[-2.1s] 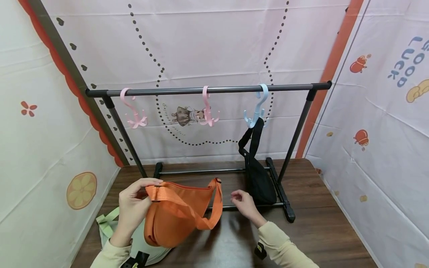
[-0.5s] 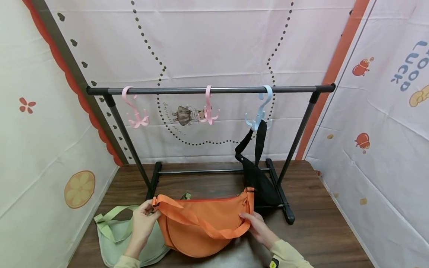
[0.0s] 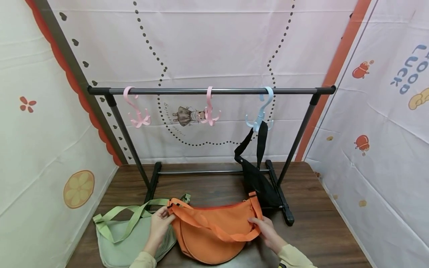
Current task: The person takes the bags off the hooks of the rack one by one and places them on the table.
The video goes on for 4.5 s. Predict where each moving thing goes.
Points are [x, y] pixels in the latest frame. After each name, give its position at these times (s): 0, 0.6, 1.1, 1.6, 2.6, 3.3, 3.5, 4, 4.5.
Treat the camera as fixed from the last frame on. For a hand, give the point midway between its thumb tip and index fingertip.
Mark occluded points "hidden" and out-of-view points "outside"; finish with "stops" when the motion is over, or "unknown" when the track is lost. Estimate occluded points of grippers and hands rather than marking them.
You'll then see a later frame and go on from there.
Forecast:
left hand: [173, 212] [178, 209] [173, 209] [167, 198] [220, 133] [266, 94] stops
right hand: [248, 220] [253, 223] [254, 223] [261, 215] [277, 207] [267, 198] [266, 197] [261, 190] [264, 162]

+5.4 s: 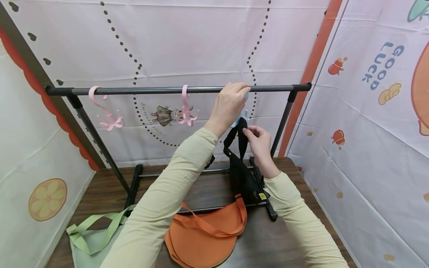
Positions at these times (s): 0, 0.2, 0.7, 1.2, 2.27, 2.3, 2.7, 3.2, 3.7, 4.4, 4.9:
black shoulder bag: [244, 181] [243, 180] [243, 183] [244, 181] [268, 201] [269, 202] [276, 209] [278, 215] [273, 206] [259, 218] [253, 222]
left hand: [244, 90] [244, 90] [244, 90] [244, 91] [229, 146] [227, 149] [222, 173] [226, 188] [219, 185] [208, 184] [201, 182]
right hand: [241, 128] [245, 121] [251, 101] [261, 102] [290, 100] [291, 99] [299, 93] [304, 94] [315, 102] [301, 128] [282, 150]

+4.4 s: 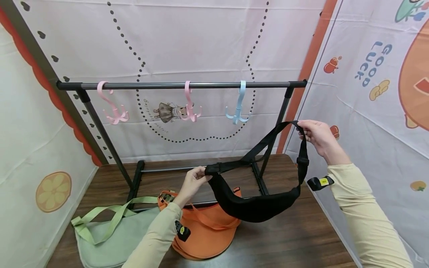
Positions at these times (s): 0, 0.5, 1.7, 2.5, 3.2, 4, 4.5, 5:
black shoulder bag: [257, 207] [251, 212] [238, 192] [239, 194] [259, 200] [277, 210] stops
left hand: [208, 176] [202, 174] [188, 165] [193, 169] [214, 179] [237, 191] [242, 194] [243, 195]
right hand: [296, 123] [279, 144] [271, 187] [261, 199] [282, 201] [305, 208] [308, 208] [303, 210]

